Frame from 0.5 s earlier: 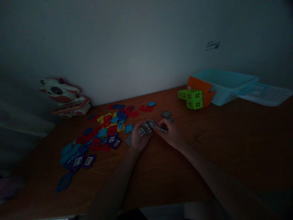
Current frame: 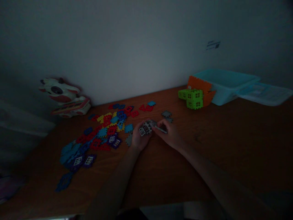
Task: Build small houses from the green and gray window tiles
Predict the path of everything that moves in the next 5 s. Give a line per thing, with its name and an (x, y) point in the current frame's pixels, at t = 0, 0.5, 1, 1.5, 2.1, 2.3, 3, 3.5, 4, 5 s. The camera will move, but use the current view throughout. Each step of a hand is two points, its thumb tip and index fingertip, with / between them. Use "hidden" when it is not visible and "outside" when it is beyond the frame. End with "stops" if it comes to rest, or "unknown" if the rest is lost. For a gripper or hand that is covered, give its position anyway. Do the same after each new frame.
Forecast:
gray tile with white window: (160, 129) (159, 131) (159, 131) (160, 128) (159, 129) (159, 129) (159, 129) (160, 129) (160, 128) (162, 121)
right hand: (154, 128)/(158, 128) (152, 131)/(156, 131) (152, 130)/(157, 131) (153, 128)/(153, 125) (153, 129)/(154, 130) (153, 130)/(154, 132) (153, 130)/(156, 133) (153, 129)/(154, 132) (153, 128)/(152, 130) (160, 119)/(160, 121)

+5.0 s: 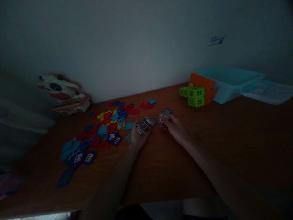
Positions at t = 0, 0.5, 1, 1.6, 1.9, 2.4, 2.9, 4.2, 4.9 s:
gray tile with white window: (163, 119) (164, 116) (159, 121) (162, 120) (157, 121) (154, 123) hidden hidden hidden
left hand: (139, 120)/(144, 117) (138, 120)/(139, 118) (141, 118)/(145, 116) (140, 119)/(143, 116) (141, 120)/(144, 118) (140, 119)/(145, 119) (144, 123)/(146, 120) stops
right hand: (161, 116)/(161, 119) (164, 115)/(165, 115) (159, 119)/(162, 114) (158, 123)/(161, 116) (155, 128)/(158, 116) (154, 130)/(155, 119) (153, 129)/(154, 119) (151, 129)/(151, 119) (151, 128)/(150, 119)

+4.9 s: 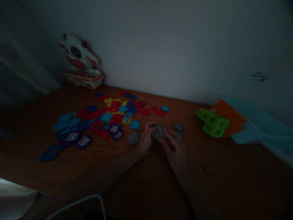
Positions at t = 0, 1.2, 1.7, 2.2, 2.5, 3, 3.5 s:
gray tile with white window: hidden hidden hidden hidden hidden (163, 136) (169, 135)
left hand: (155, 128)/(156, 123) (166, 135)/(156, 131) (159, 129)/(158, 128) (159, 131)/(161, 130) (159, 129)/(156, 129) (162, 128)/(155, 128) (159, 124)/(156, 128)
right hand: (161, 140)/(163, 129) (161, 141)/(165, 130) (167, 139)/(167, 127) (168, 138)/(167, 129) (168, 136)/(170, 132) (164, 136)/(165, 136) (167, 135)/(167, 132)

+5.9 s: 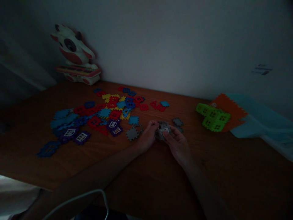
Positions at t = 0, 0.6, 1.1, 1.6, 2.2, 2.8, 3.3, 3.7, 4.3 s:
gray window tile assembly: (162, 131) (162, 131) (160, 130) (160, 132) (161, 133) (163, 133) (163, 141) (161, 141) (168, 145)
left hand: (157, 123)/(158, 127) (162, 123)/(158, 125) (157, 120)/(164, 124) (161, 123)/(166, 127) (161, 123)/(163, 126) (164, 126)/(162, 127) (171, 151)/(171, 135) (171, 152)/(171, 135) (178, 158)/(177, 138)
right hand: (164, 131)/(164, 126) (168, 130)/(166, 125) (163, 136)/(168, 122) (163, 139)/(166, 124) (164, 139)/(167, 126) (166, 139)/(168, 123) (169, 132)/(163, 125) (169, 133)/(162, 126) (169, 128)/(172, 119)

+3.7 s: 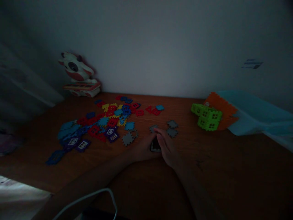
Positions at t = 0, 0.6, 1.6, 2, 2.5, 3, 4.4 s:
plain gray toothed tile: (128, 139) (128, 139) (130, 137) (131, 137) (137, 137) (142, 131) (141, 122)
plain gray toothed tile: (173, 124) hidden (170, 138) (167, 136) (168, 136) (172, 131) (170, 129)
plain gray toothed tile: (172, 133) (170, 133) hidden hidden hidden hidden (170, 140)
left hand: (164, 154)/(164, 138) (169, 159)/(168, 140) (146, 147)/(145, 131) (136, 143)/(135, 131) (141, 140)/(143, 133) (140, 126)/(141, 123) (138, 122)/(139, 125)
right hand: (159, 136)/(153, 130) (164, 131)/(167, 122) (165, 138)/(166, 136) (162, 135)/(164, 130) (162, 136)/(165, 130) (165, 132)/(171, 124) (171, 132)/(169, 126)

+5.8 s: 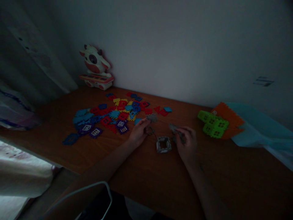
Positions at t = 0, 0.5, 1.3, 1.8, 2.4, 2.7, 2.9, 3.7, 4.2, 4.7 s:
gray window tile assembly: (163, 145) (163, 145) (163, 145) (163, 145) (164, 145) (164, 144) (162, 140) (155, 126) (165, 142) (164, 145)
plain gray toothed tile: (152, 118) (155, 120) (157, 126) (155, 126) (158, 124) (159, 131) (159, 130) hidden hidden (158, 125)
left hand: (152, 120)/(149, 121) (153, 126)/(153, 120) (157, 124)/(155, 126) (156, 123)/(153, 125) (166, 145)/(164, 127) (165, 156)/(165, 137) (166, 149)/(163, 136) (154, 120)/(158, 124) (166, 155)/(165, 137) (161, 135)/(161, 130)
right hand: (178, 132)/(176, 130) (177, 134)/(176, 128) (177, 133)/(175, 129) (179, 133)/(179, 127) (178, 132)/(179, 130) (179, 133)/(177, 132) (179, 133)/(177, 131) (176, 133)/(175, 130) (173, 134)/(170, 131) (176, 133)/(176, 129)

